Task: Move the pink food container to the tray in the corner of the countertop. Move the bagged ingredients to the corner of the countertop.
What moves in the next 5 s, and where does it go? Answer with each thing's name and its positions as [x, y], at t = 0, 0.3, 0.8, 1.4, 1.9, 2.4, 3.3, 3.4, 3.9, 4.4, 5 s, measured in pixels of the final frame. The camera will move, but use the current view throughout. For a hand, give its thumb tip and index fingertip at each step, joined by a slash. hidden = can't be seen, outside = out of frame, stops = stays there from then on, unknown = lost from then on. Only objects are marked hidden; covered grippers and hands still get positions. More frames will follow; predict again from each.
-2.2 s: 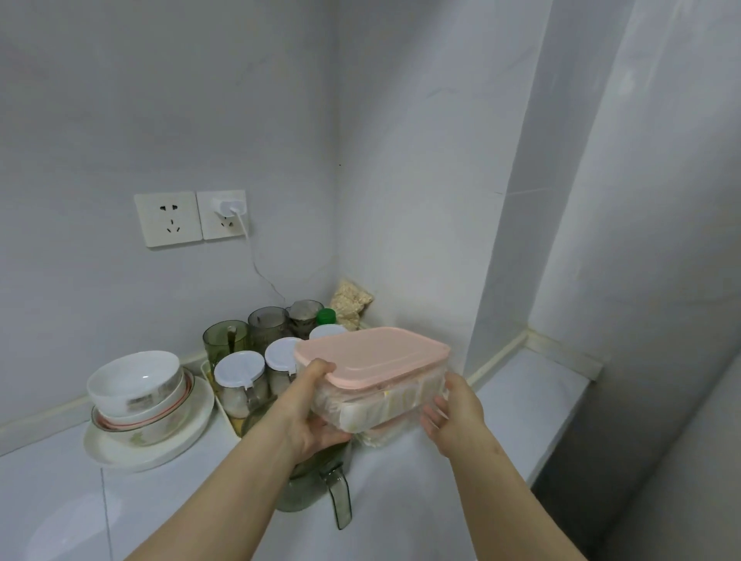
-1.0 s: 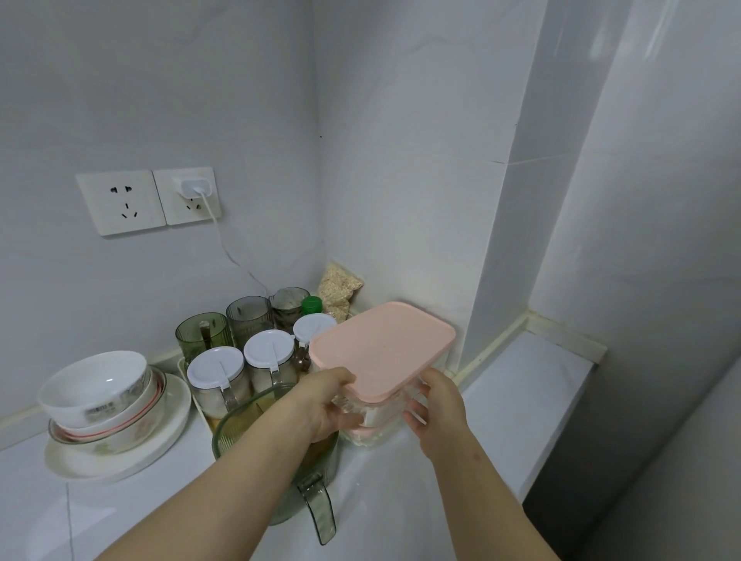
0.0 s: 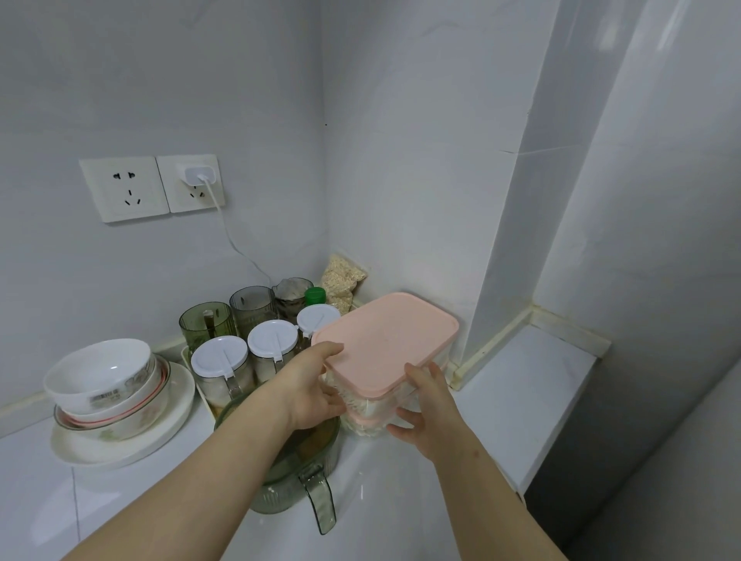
left hand: [350, 350]/[336, 365] [354, 358]/[351, 366] [356, 347]/[369, 367] [345, 364]/[348, 369] [217, 435]/[224, 437] outside unknown
right hand: [400, 365]/[417, 357] [400, 365]/[418, 357] [402, 364]/[420, 356] [397, 374]/[407, 367] [289, 451]/[283, 450] outside unknown

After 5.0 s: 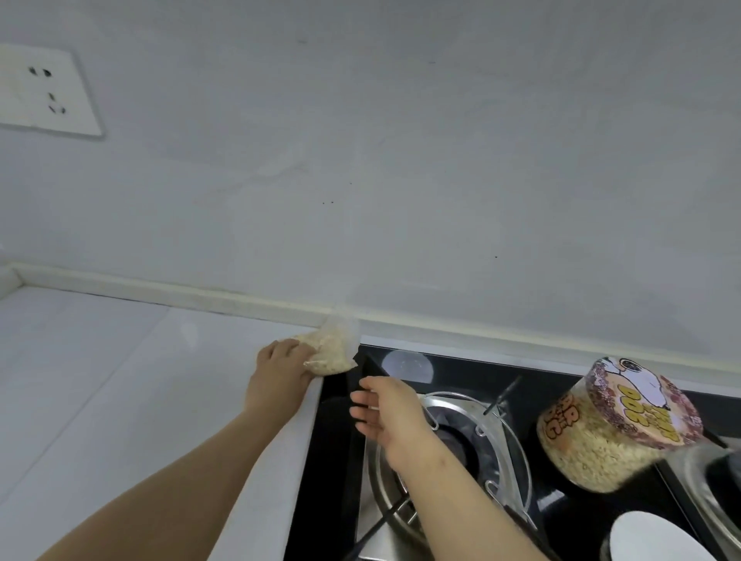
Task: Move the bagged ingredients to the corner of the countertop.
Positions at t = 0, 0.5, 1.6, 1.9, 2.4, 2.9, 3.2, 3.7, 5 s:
clear zip bag of oats: [325, 348] [338, 337] outside outside outside outside outside outside outside
left hand: [313, 363]/[310, 343] [318, 321]/[330, 308] outside outside outside outside outside outside outside
right hand: [364, 383]/[357, 383] [387, 331]/[362, 341] outside outside outside outside outside outside outside

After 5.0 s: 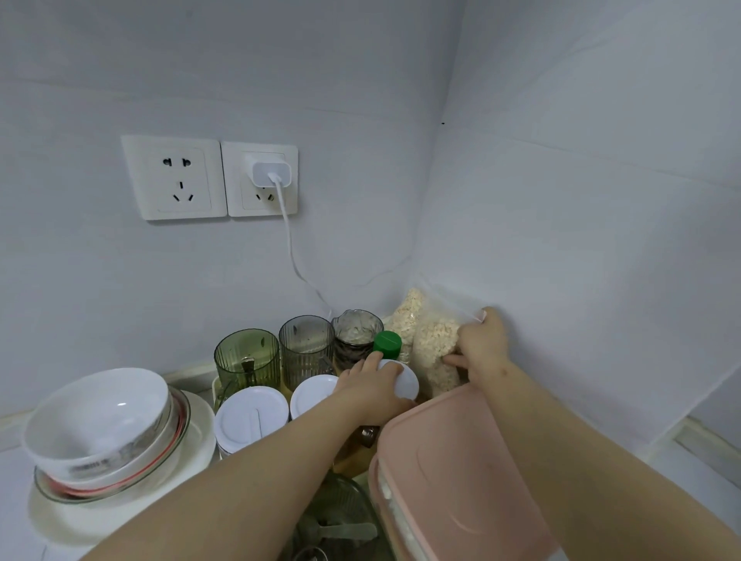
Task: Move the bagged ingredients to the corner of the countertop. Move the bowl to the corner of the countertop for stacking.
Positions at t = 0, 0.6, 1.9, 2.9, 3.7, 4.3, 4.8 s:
clear zip bag of oats: [440, 347] [437, 358] hidden hidden hidden [428, 366] [428, 366]
white bowl with red trim: hidden hidden hidden hidden hidden outside [97, 379]
right hand: [469, 336]/[462, 315] [485, 336]/[478, 330] outside unknown

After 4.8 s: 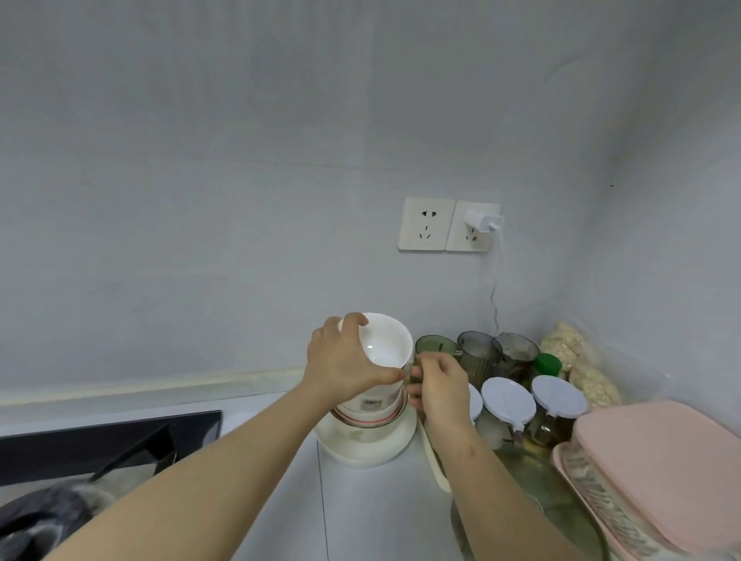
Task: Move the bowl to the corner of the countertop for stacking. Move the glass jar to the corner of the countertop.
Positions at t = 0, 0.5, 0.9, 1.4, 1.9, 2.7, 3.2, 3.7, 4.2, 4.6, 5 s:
white bowl with red trim: [376, 347] [380, 357] [376, 365] [375, 368] [369, 365] stops
glass oat jar with cartoon lid: outside outside outside outside outside outside outside outside outside [162, 449] [348, 496]
left hand: [405, 368]/[368, 317] [407, 378]/[370, 324] [402, 389]/[366, 334] [401, 392]/[366, 328] [242, 394]/[235, 370] outside outside outside outside [58, 519]/[29, 374] [384, 525]/[315, 418]
right hand: [423, 359]/[413, 359] [407, 362]/[404, 354] [402, 380]/[398, 360] [397, 380]/[397, 361] [306, 418]/[300, 414] outside outside outside outside [177, 453]/[150, 454] [396, 485]/[378, 497]

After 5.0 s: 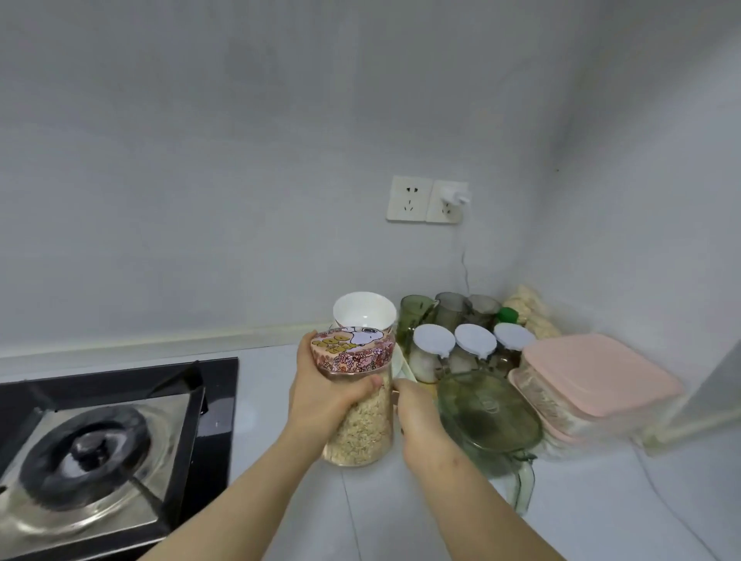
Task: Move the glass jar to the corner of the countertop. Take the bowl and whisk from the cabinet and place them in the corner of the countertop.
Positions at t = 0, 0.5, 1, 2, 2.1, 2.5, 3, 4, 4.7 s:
glass oat jar with cartoon lid: [355, 396] [387, 402] [399, 395] [404, 389] stops
left hand: [388, 382]/[333, 330] [420, 407]/[383, 352] [427, 413]/[389, 353] [444, 407]/[390, 356] [445, 405]/[390, 356] [373, 382]/[358, 364] [268, 466]/[273, 451] unknown
right hand: [392, 383]/[380, 387] [415, 369]/[411, 366] [429, 363]/[424, 352] [439, 349]/[437, 344] [439, 350]/[438, 346] [443, 364]/[441, 361] [338, 476]/[326, 475] unknown

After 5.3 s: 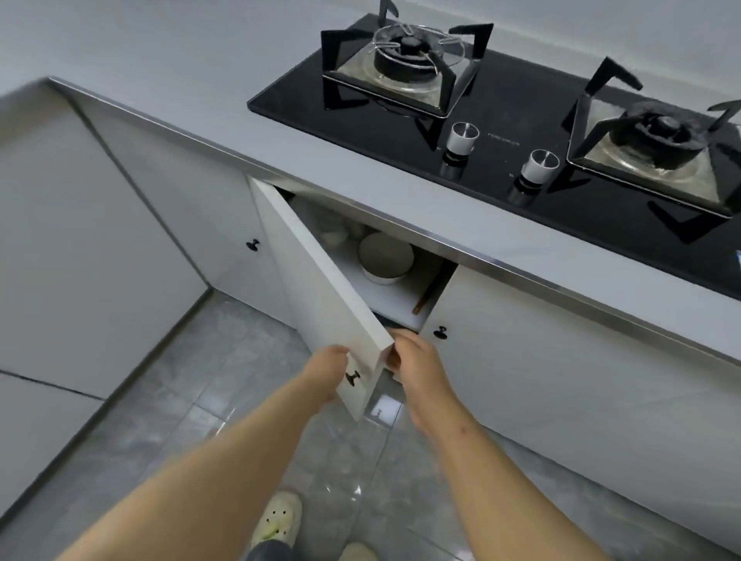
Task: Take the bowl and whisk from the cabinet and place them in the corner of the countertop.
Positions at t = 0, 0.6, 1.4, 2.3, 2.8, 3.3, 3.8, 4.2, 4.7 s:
white cabinet door with black knob: [318, 295] [231, 311] [214, 308] stops
white cabinet door with black knob: [538, 382] [538, 382] [538, 382] [512, 380] [537, 440] [598, 515] [616, 538] [645, 542] [645, 542]
left hand: [342, 351]/[349, 345] [103, 314]/[102, 316] [392, 280]/[391, 293] [432, 338]/[441, 315] [438, 510]/[471, 488] outside outside [468, 475]/[479, 478] [349, 331]/[359, 333]
right hand: [388, 340]/[366, 333] [100, 394]/[87, 378] [390, 346]/[380, 340] [497, 335]/[490, 333] [498, 468]/[502, 469] outside outside [560, 516]/[553, 489] [413, 380]/[408, 374]

